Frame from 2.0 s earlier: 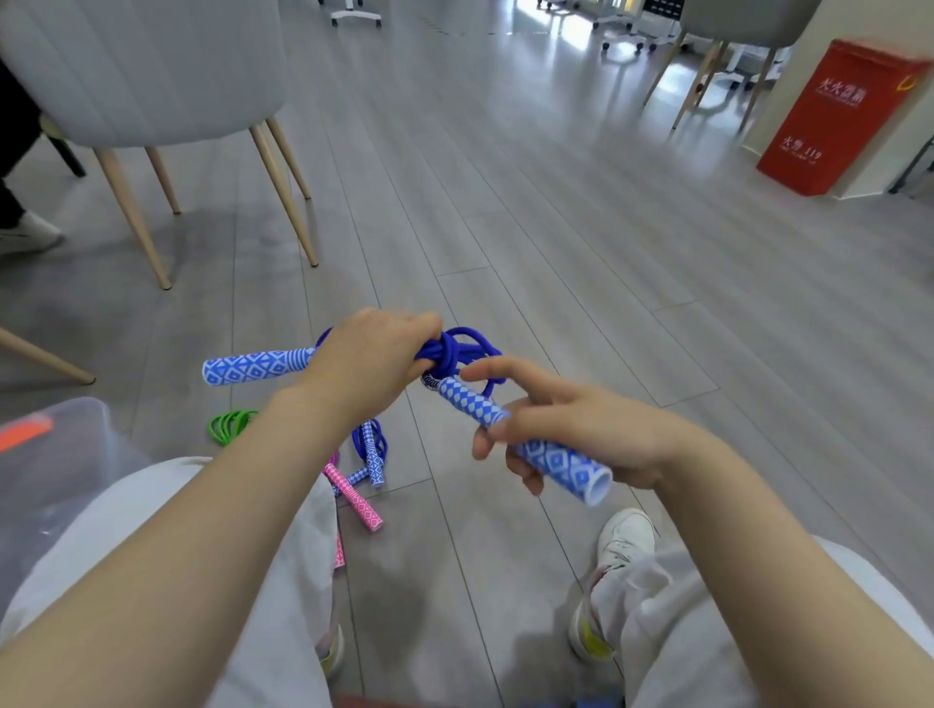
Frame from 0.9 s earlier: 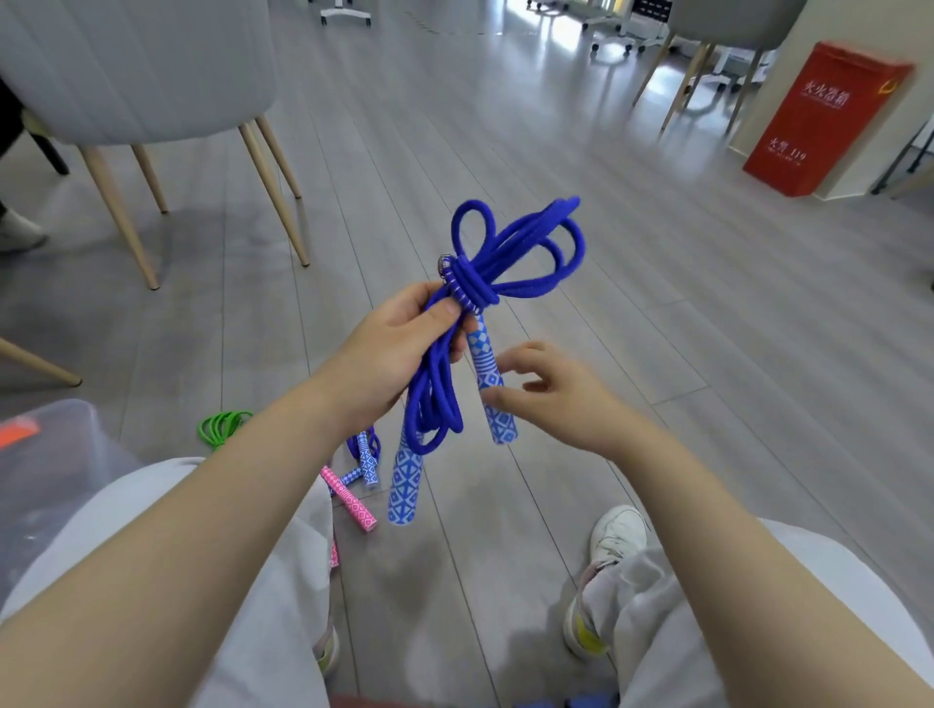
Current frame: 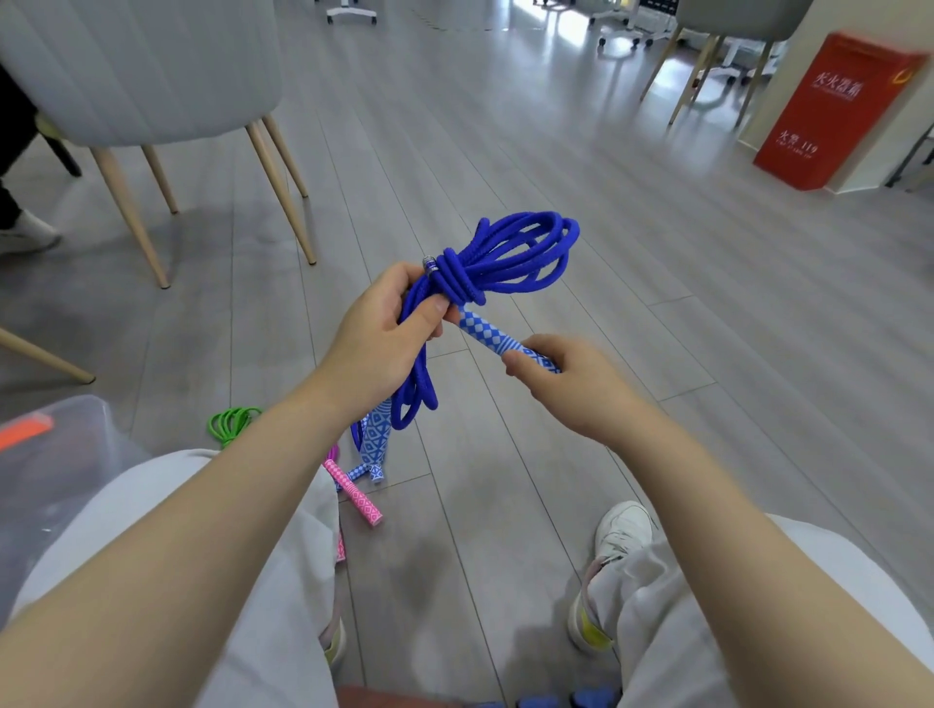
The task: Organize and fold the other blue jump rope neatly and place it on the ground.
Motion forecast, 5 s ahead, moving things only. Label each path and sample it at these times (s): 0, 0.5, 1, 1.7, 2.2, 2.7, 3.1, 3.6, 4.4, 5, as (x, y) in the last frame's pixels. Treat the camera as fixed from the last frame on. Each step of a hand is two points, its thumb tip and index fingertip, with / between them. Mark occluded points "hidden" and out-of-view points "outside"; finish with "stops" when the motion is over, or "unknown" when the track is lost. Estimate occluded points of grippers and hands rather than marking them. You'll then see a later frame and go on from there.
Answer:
blue jump rope: (447, 292) (400, 270) (431, 277) (446, 291) (449, 292) (411, 291) (398, 270) (429, 294) (444, 297) (434, 291)
left hand: (439, 293)/(449, 287) (393, 259)/(404, 260) (418, 285)/(435, 264) (461, 292)/(439, 267) (459, 303)/(432, 277) (426, 291)/(395, 285) (415, 263)/(381, 273) (449, 293)/(440, 310) (471, 302)/(488, 313) (459, 280)/(471, 291)
right hand: (506, 346)/(509, 370) (501, 347)/(509, 361) (505, 336)/(499, 312) (499, 342)/(491, 340) (544, 324)/(539, 325) (558, 326)/(552, 335) (519, 325)/(485, 339) (476, 358)/(467, 360) (478, 349)/(489, 347) (466, 374)/(461, 323)

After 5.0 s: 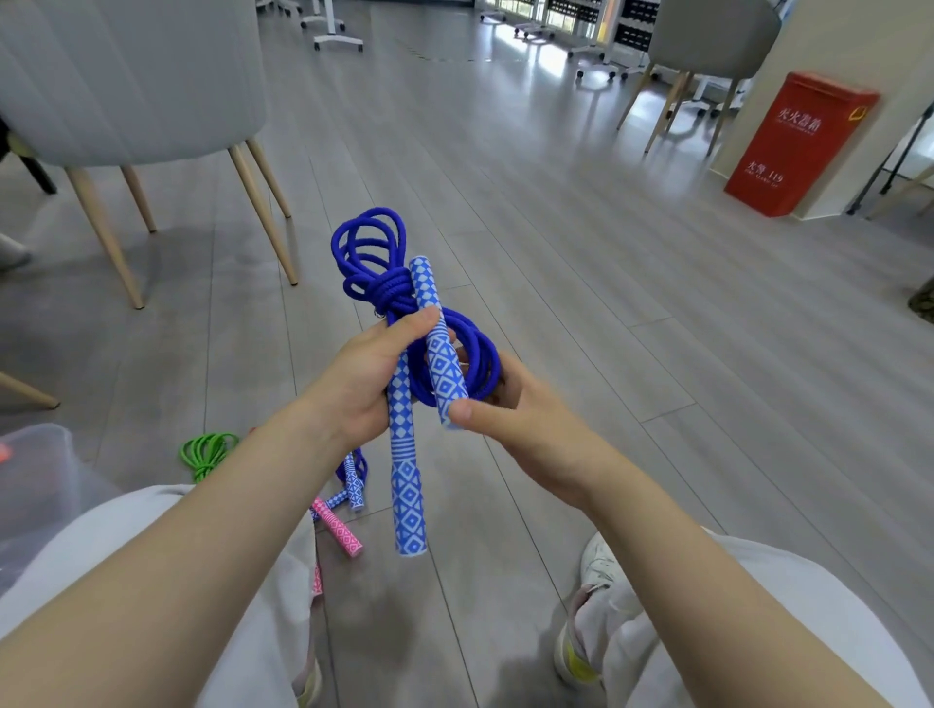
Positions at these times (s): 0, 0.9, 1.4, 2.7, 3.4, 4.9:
blue jump rope: (413, 321) (405, 292) (433, 332) (300, 360) (274, 363) (331, 427)
left hand: (439, 310)/(451, 321) (448, 305)/(449, 299) (461, 358)/(448, 349) (226, 273)/(236, 282) (174, 291)/(192, 297) (307, 460)/(317, 450)
right hand: (444, 408)/(441, 353) (450, 370)/(466, 362) (458, 376)/(462, 393) (461, 431)/(519, 454) (490, 446)/(540, 470) (326, 425)/(333, 430)

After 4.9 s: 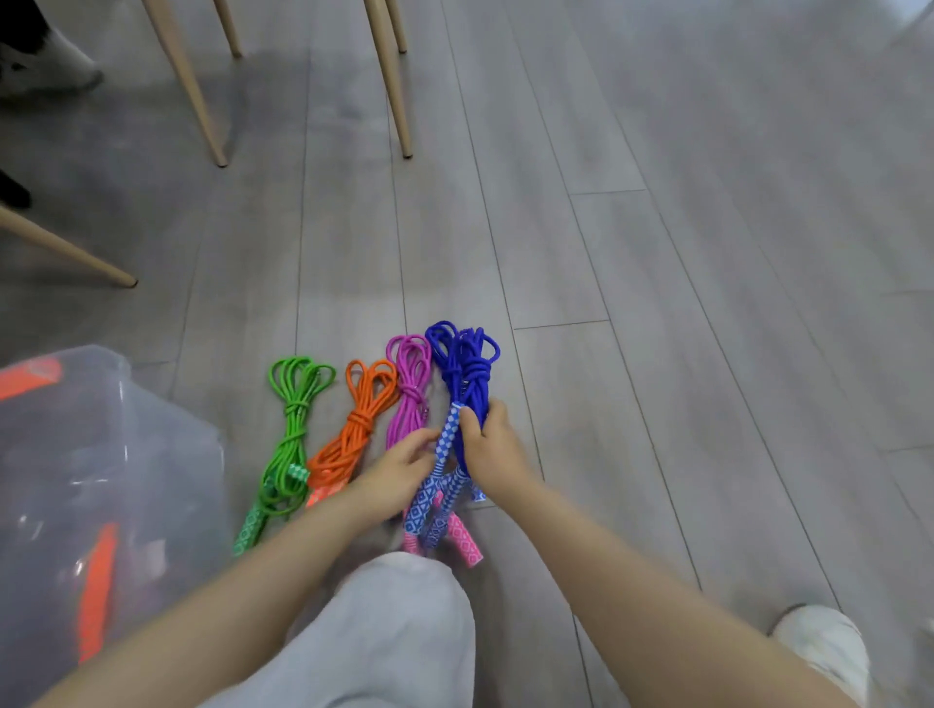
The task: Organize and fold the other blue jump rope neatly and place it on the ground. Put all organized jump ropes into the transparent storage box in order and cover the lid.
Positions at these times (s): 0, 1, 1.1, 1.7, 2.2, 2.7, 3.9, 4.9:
blue jump rope: (467, 406) (433, 431) (433, 431) (433, 431) (433, 431) (433, 431) (433, 431) (435, 417)
clear storage box with orange latches: (95, 511) (95, 511) (95, 511) outside outside (185, 393) (668, 418) (671, 423)
left hand: (434, 455)/(448, 441) (359, 456)/(357, 414) (332, 462)/(325, 412) (158, 605)/(86, 550) (74, 635)/(61, 560) (199, 587)/(241, 486) (595, 498)/(630, 490) (434, 448)/(423, 415)
right hand: (465, 410)/(473, 417) (464, 436)/(443, 386) (442, 425)/(419, 371) (188, 498)/(111, 466) (164, 542)/(77, 524) (355, 413)/(344, 406) (767, 535)/(741, 525) (491, 462)/(472, 427)

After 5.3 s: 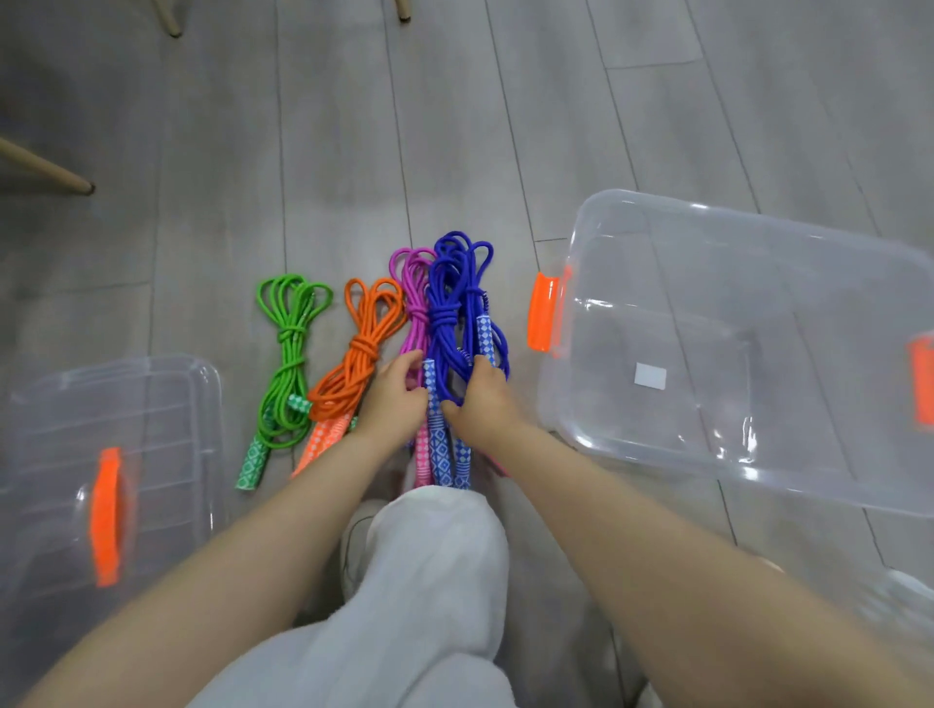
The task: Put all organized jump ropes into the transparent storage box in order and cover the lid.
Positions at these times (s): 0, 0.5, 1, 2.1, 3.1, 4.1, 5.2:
blue jump rope: (445, 343) (449, 346) (434, 346) (689, 272) (692, 378) (615, 433) (624, 438)
left hand: (413, 393)/(418, 355) (408, 389)/(429, 365) (416, 357)/(428, 357) (741, 264)/(719, 263) (690, 394)/(700, 370) (596, 418)/(606, 401) (452, 298)/(463, 270)
right hand: (444, 404)/(469, 375) (432, 392)/(464, 367) (445, 400)/(443, 364) (768, 412)/(738, 356) (770, 411)/(746, 383) (714, 449)/(699, 436) (509, 299)/(485, 291)

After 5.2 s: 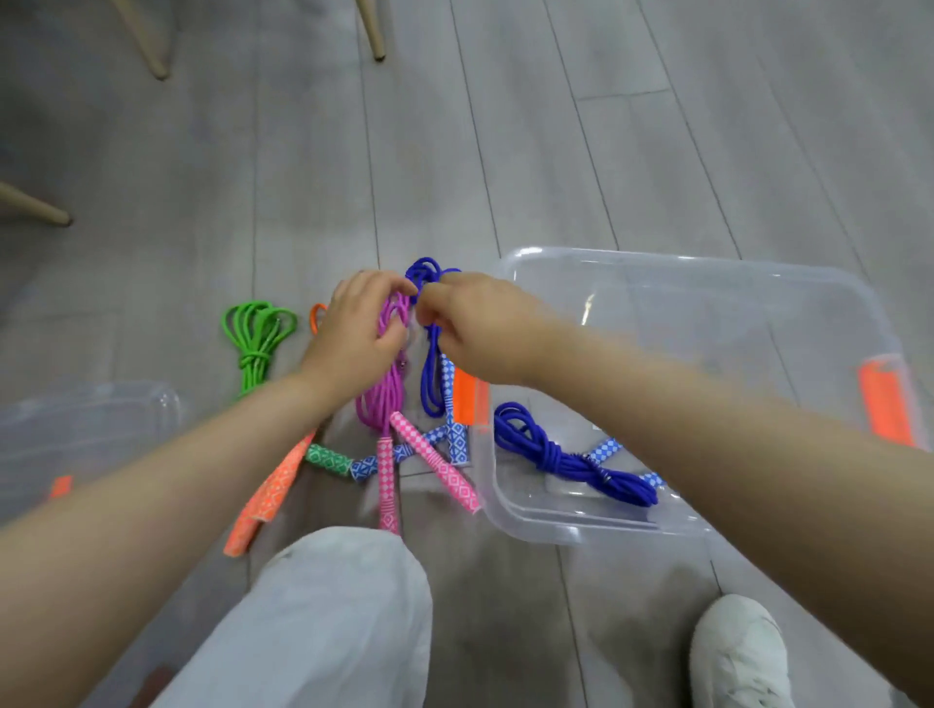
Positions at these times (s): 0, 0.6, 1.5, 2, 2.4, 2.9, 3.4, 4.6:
pink jump rope: (385, 372) (378, 357) (382, 308) (448, 164) (796, 159) (757, 374) (668, 367) (585, 404)
left hand: (395, 322)/(409, 294) (400, 391)/(386, 400) (368, 379)/(374, 329) (470, 305)/(453, 246) (663, 246)/(670, 151) (686, 352)/(680, 327) (635, 358)/(617, 334) (532, 399)/(579, 367)
right hand: (445, 322)/(424, 315) (387, 422)/(396, 410) (375, 328)/(406, 301) (423, 176)/(434, 170) (722, 181)/(708, 167) (725, 391)/(703, 351) (752, 465)/(707, 439) (671, 439)/(634, 402)

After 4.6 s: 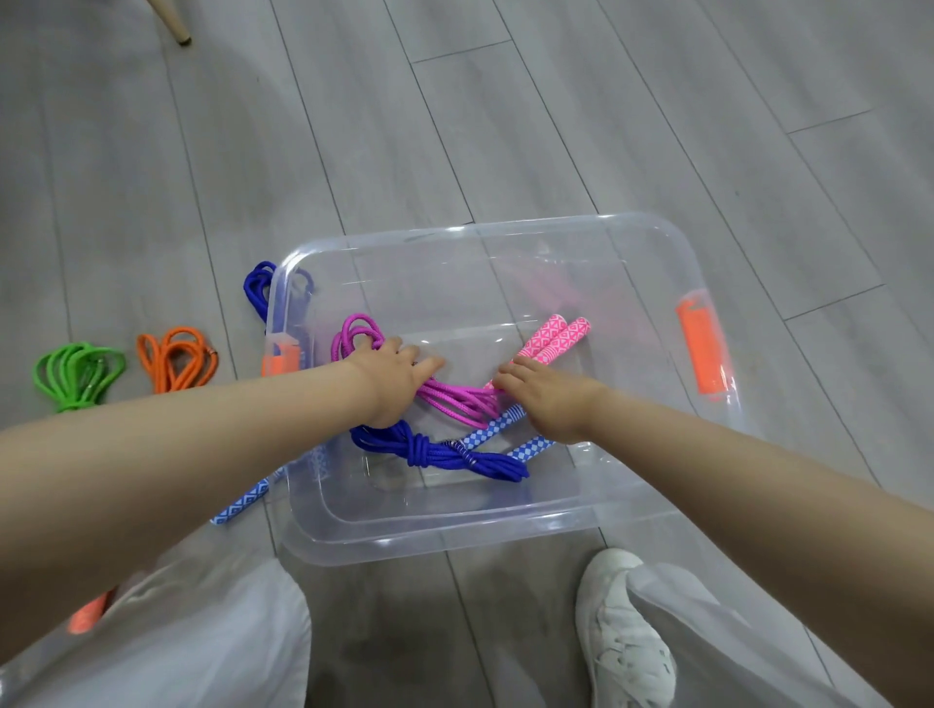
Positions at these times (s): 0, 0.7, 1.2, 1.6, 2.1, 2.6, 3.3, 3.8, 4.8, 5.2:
pink jump rope: (438, 391) (442, 454) (409, 460) stops
orange jump rope: (175, 372) (175, 372) (175, 372) (175, 372) (159, 428) (180, 423) (144, 367) (263, 384) (469, 400) (460, 386)
left hand: (386, 396)/(436, 353) (395, 447)/(443, 432) (414, 402)/(440, 374) (136, 335)/(170, 305) (169, 476)/(126, 449) (171, 475)/(160, 439) (1, 398)/(13, 349) (171, 406)/(216, 328) (399, 395)/(410, 371) (400, 373)/(408, 354)
right hand: (535, 409)/(498, 377) (529, 432)/(512, 414) (513, 401)/(488, 374) (277, 322)/(251, 319) (180, 467)/(197, 422) (134, 452)/(201, 443) (99, 388)/(96, 392) (191, 408)/(196, 435) (555, 432)/(556, 397) (539, 380)/(534, 356)

